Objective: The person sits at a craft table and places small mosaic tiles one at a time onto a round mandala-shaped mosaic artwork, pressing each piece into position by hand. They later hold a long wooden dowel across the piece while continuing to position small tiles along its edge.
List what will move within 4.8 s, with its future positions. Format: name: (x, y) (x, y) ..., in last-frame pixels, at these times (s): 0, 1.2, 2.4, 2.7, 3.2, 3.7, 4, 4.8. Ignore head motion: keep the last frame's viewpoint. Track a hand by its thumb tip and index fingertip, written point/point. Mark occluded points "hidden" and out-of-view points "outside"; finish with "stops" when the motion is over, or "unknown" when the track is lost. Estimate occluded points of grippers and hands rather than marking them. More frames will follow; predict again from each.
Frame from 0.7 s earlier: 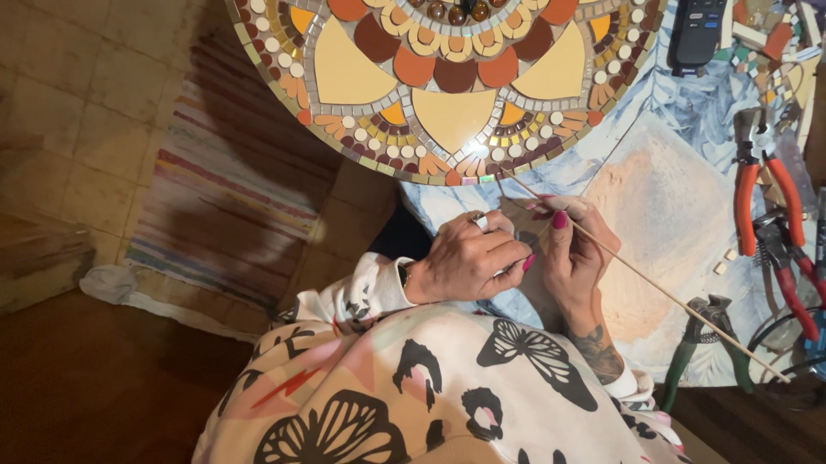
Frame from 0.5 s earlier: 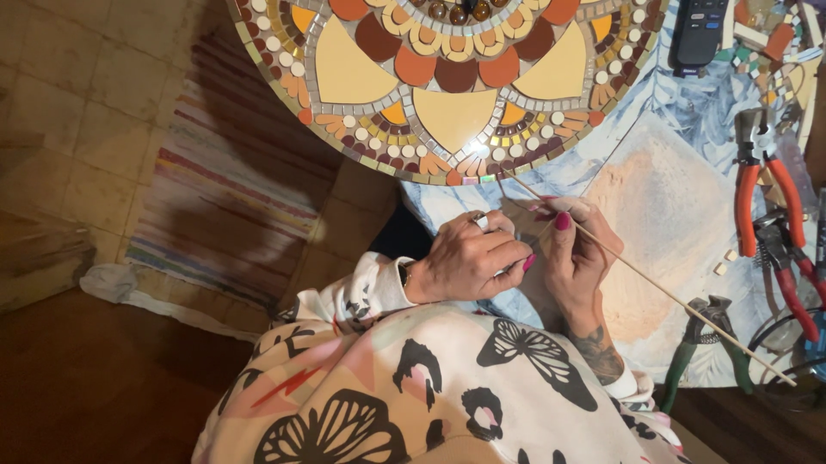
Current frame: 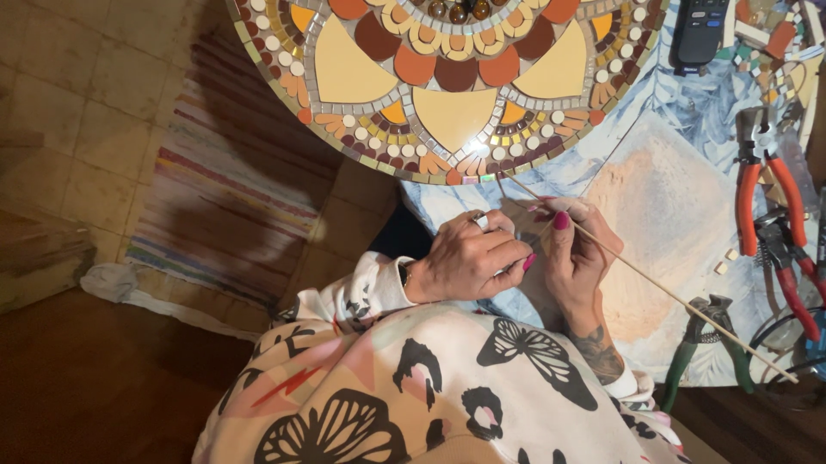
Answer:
long thin wooden dowel: (649, 277) (601, 190) (613, 184) stops
small dark brown mosaic tile: (505, 173) (505, 173) (510, 166) (511, 168) (511, 167) (537, 172) (560, 217) (585, 289)
left hand: (521, 259)/(514, 254) (520, 263)/(520, 253) (517, 263)/(518, 258) (517, 264)/(518, 258) (518, 263)/(517, 258) (522, 266)/(525, 258) (554, 249)/(560, 205) (583, 307)/(611, 299)
right hand: (558, 214)/(550, 203) (590, 209)/(575, 235) (528, 177)/(518, 156) (526, 177)/(522, 160) (525, 175)/(526, 160) (544, 178)/(559, 169) (580, 220)/(584, 212) (586, 278)/(558, 264)

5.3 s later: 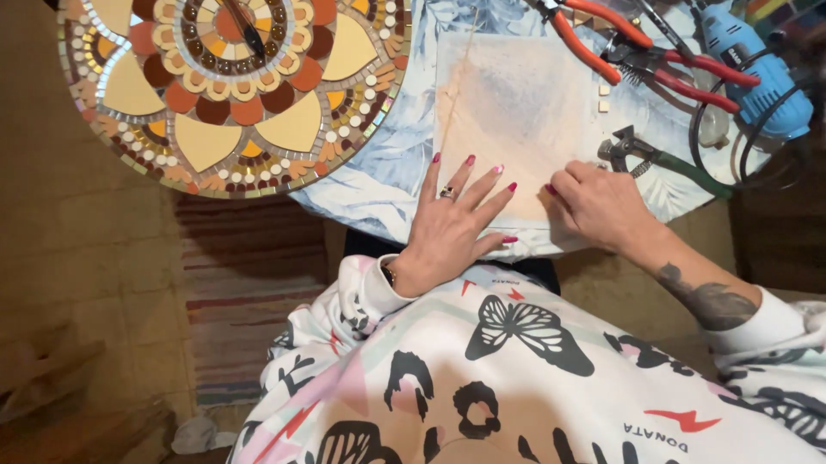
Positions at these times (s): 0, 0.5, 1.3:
right hand: (546, 196)/(565, 194) (468, 99)/(477, 96) (514, 160)/(518, 159)

